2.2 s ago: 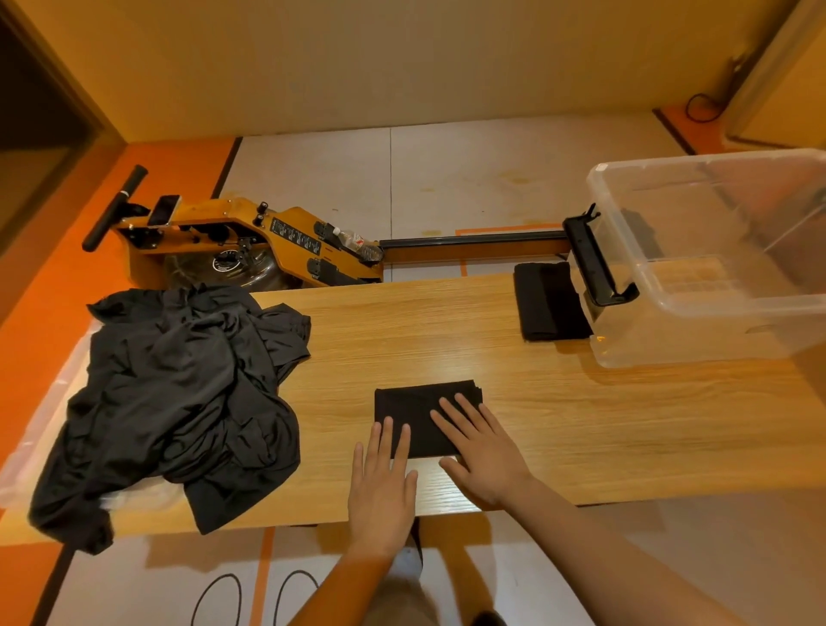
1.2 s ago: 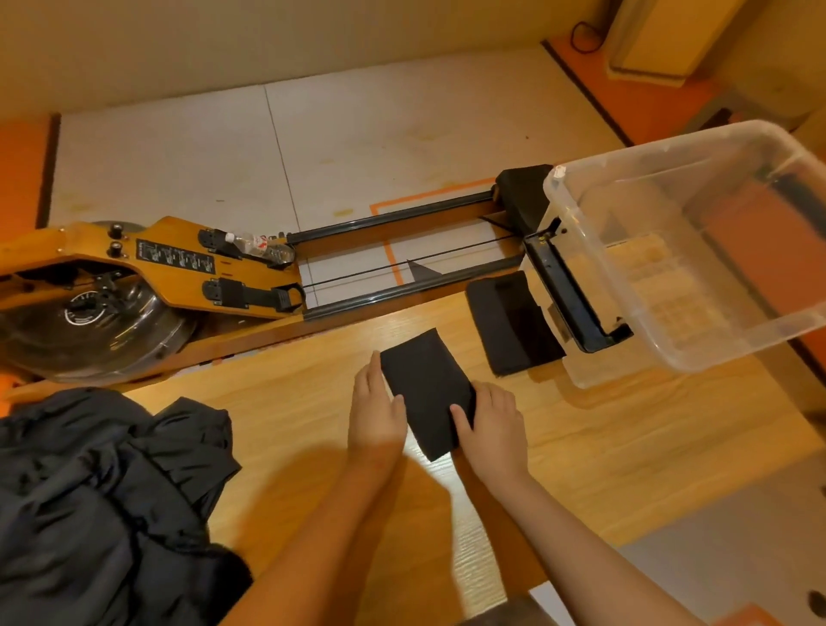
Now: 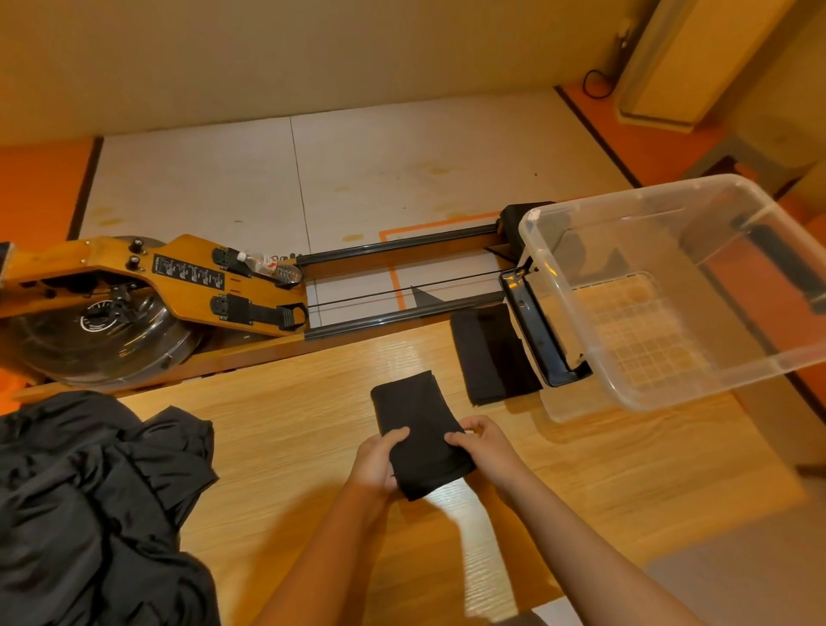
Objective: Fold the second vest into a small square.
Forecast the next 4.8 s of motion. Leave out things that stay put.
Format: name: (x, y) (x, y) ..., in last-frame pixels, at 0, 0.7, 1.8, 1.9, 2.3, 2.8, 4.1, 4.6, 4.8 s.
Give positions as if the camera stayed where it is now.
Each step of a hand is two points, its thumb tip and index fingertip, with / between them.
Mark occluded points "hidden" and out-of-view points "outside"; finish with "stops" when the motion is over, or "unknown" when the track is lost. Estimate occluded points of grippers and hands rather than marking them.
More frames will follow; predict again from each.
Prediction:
small folded black vest: (421, 434) (445, 427) (500, 343) (498, 351) (500, 351) (500, 342) (489, 346) (492, 353) (492, 353)
left hand: (415, 434)/(417, 436) (434, 397)/(441, 398) (482, 317)/(478, 308) (481, 322)/(480, 313) (486, 331)/(478, 314) (478, 340)/(489, 307) (463, 329)/(461, 306) (468, 379)/(462, 341) (426, 416)/(408, 374)
right hand: (445, 432)/(452, 428) (461, 429)/(462, 417) (520, 368)/(534, 366) (517, 374)/(532, 369) (517, 378)/(534, 374) (479, 373)/(498, 344) (473, 388)/(488, 351) (482, 423)/(491, 388) (454, 439)/(454, 394)

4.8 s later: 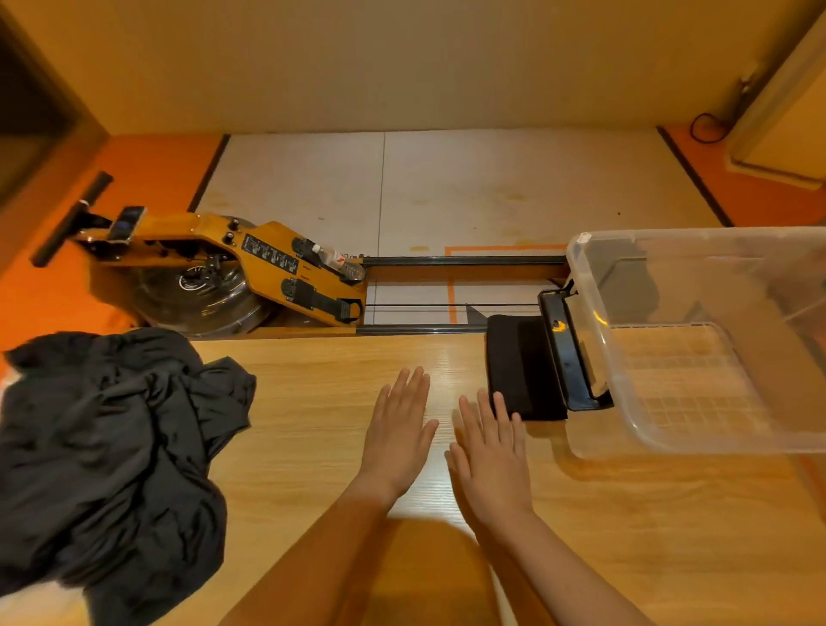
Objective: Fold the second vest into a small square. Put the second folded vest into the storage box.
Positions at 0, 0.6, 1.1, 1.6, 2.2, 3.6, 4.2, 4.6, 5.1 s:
black sleeveless vest: (129, 439) (129, 439) (131, 433) (97, 453) (254, 389) (343, 419) (350, 434) (325, 432) (320, 430)
left hand: (433, 413)/(424, 370) (143, 489)/(114, 452) (67, 496)/(88, 472) outside (94, 359)/(129, 364) (238, 396)/(230, 409) (329, 415)/(333, 350) (249, 414)/(253, 418) (172, 515)/(151, 508)
right hand: (456, 442)/(466, 399) (185, 485)/(200, 424) (82, 526)/(89, 473) (20, 388)/(10, 397) (168, 266)/(197, 305) (406, 428)/(427, 443) (329, 378)/(330, 379) (342, 443)/(349, 424) (372, 502)/(370, 492)

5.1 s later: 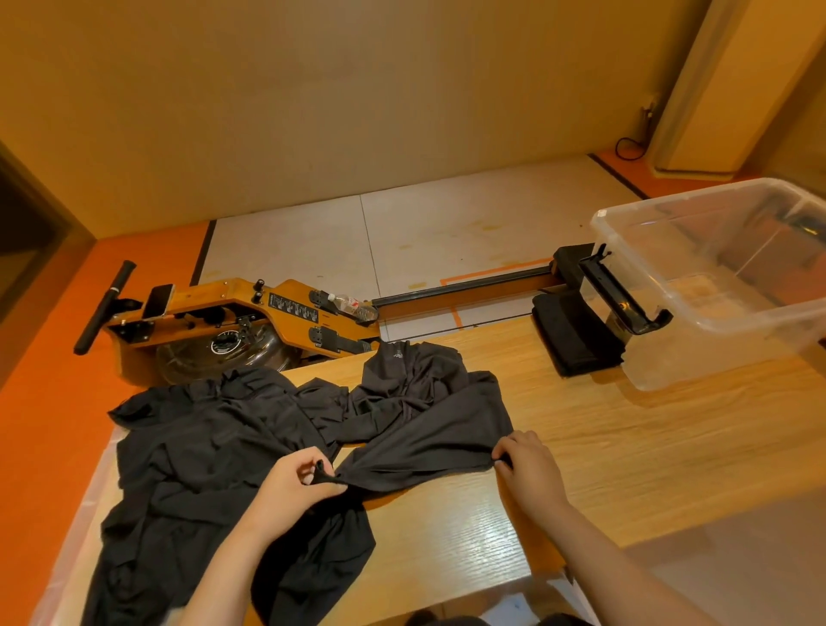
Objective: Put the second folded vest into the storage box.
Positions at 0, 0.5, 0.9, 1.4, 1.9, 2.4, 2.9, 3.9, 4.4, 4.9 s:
black sleeveless vest: (423, 419) (427, 431) (427, 438) (416, 422) (414, 416) (418, 415) (415, 415) (426, 435) (430, 443) (406, 371)
left hand: (345, 489)/(327, 485) (343, 513)/(323, 505) (336, 527)/(313, 530) (283, 458)/(296, 452) (289, 433)/(292, 447) (297, 455)/(285, 453) (269, 437)/(275, 430) (302, 512)/(293, 510) (306, 516)/(302, 513) (271, 327)/(262, 322)
right hand: (496, 458)/(491, 451) (513, 464)/(524, 466) (529, 453)/(537, 466) (543, 358)/(546, 360) (552, 345)/(557, 345) (560, 342)/(564, 343) (564, 333)/(568, 332) (552, 448)/(551, 450) (565, 468)/(567, 476) (541, 271)/(543, 273)

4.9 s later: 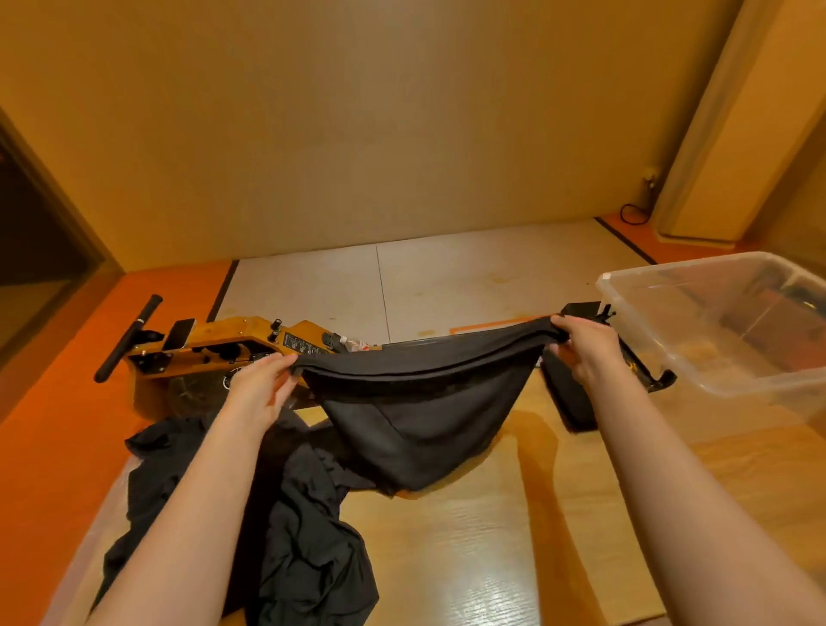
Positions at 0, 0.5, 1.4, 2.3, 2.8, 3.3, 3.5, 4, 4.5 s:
black sleeveless vest: (419, 407) (410, 249) (416, 295) (534, 478) (545, 540) (558, 546) (551, 506) (482, 354) (451, 253)
left hand: (296, 357)/(286, 352) (218, 105)/(208, 102) (229, 202)/(224, 195) (363, 547)/(360, 546) outside outside (413, 573)/(420, 584) (301, 304)/(302, 305) (217, 164)/(226, 163)
right hand: (551, 319)/(553, 321) (573, 71)/(580, 72) (601, 167)/(612, 165) (711, 339)/(699, 330) (708, 463)/(713, 465) (723, 496)/(715, 488) (712, 461)/(709, 458) (639, 250)/(635, 251) (654, 139)/(657, 137)

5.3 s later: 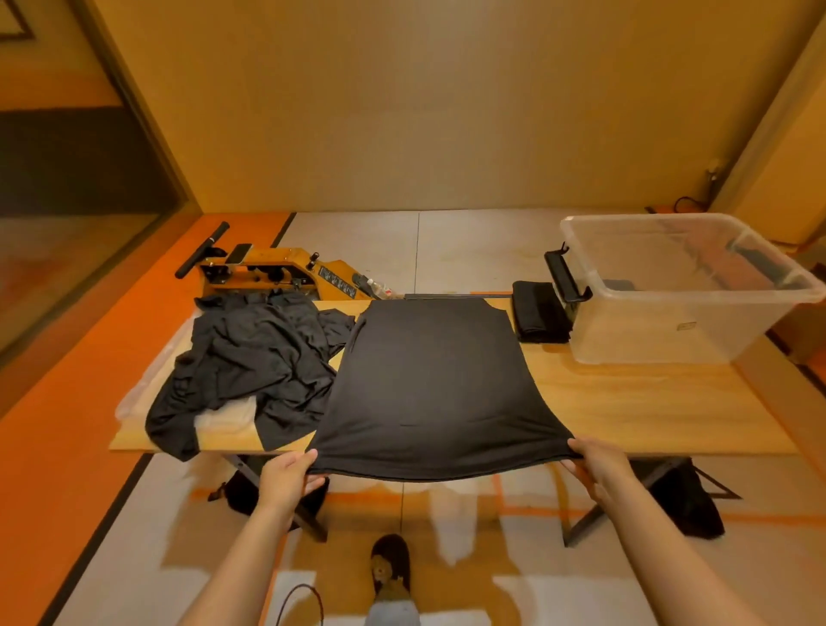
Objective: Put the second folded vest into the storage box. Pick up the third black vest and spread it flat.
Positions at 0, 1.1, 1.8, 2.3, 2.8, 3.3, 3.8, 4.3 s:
black sleeveless vest: (436, 385) (446, 424) (447, 419) (443, 410) (443, 423) (439, 403) (428, 354) (433, 353)
left hand: (314, 452)/(319, 453) (296, 528)/(300, 516) (296, 508)/(306, 497) (281, 472)/(288, 486) (277, 489)/(286, 484) (293, 409)/(301, 410) (332, 294)/(330, 306) (350, 292)/(350, 300)
right hand: (569, 445)/(564, 438) (609, 529)/(596, 516) (596, 523)/(588, 490) (626, 475)/(613, 479) (627, 487)/(616, 492) (587, 397)/(577, 406) (531, 286)/(533, 304) (504, 278)/(514, 285)

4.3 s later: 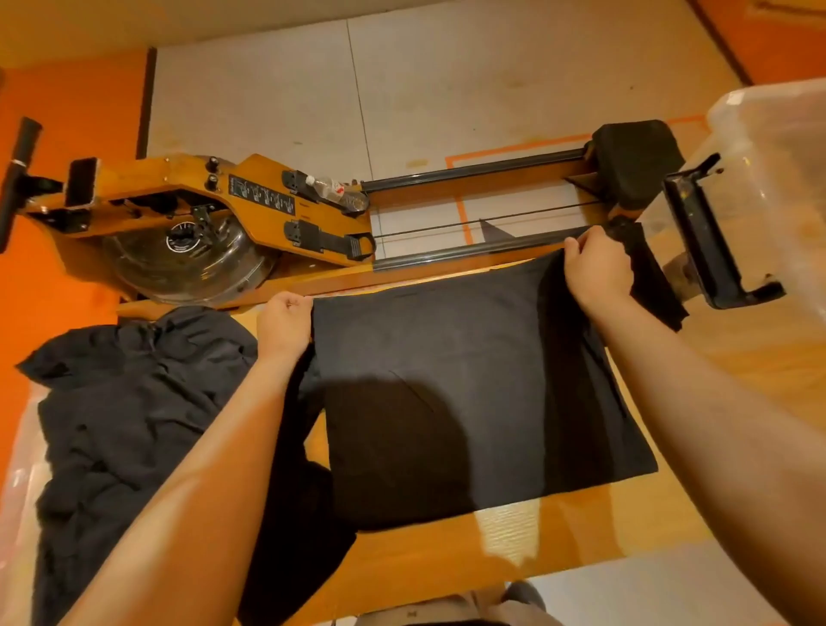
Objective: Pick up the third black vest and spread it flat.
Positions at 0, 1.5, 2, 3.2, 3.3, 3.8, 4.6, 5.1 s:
black sleeveless vest: (471, 394) (497, 500) outside (625, 522) (627, 543) (529, 541) (482, 418) (465, 413)
left hand: (304, 296)/(307, 307) outside/(389, 571) outside/(283, 596) (143, 537)/(196, 511) (160, 580)/(216, 540) (250, 371)/(266, 359) (451, 426)/(430, 387) (475, 469)/(449, 429)
right hand: (574, 235)/(586, 242) (660, 575)/(633, 521) outside outside outside (792, 347)/(769, 355) (532, 417)/(548, 372) (514, 436)/(513, 402)

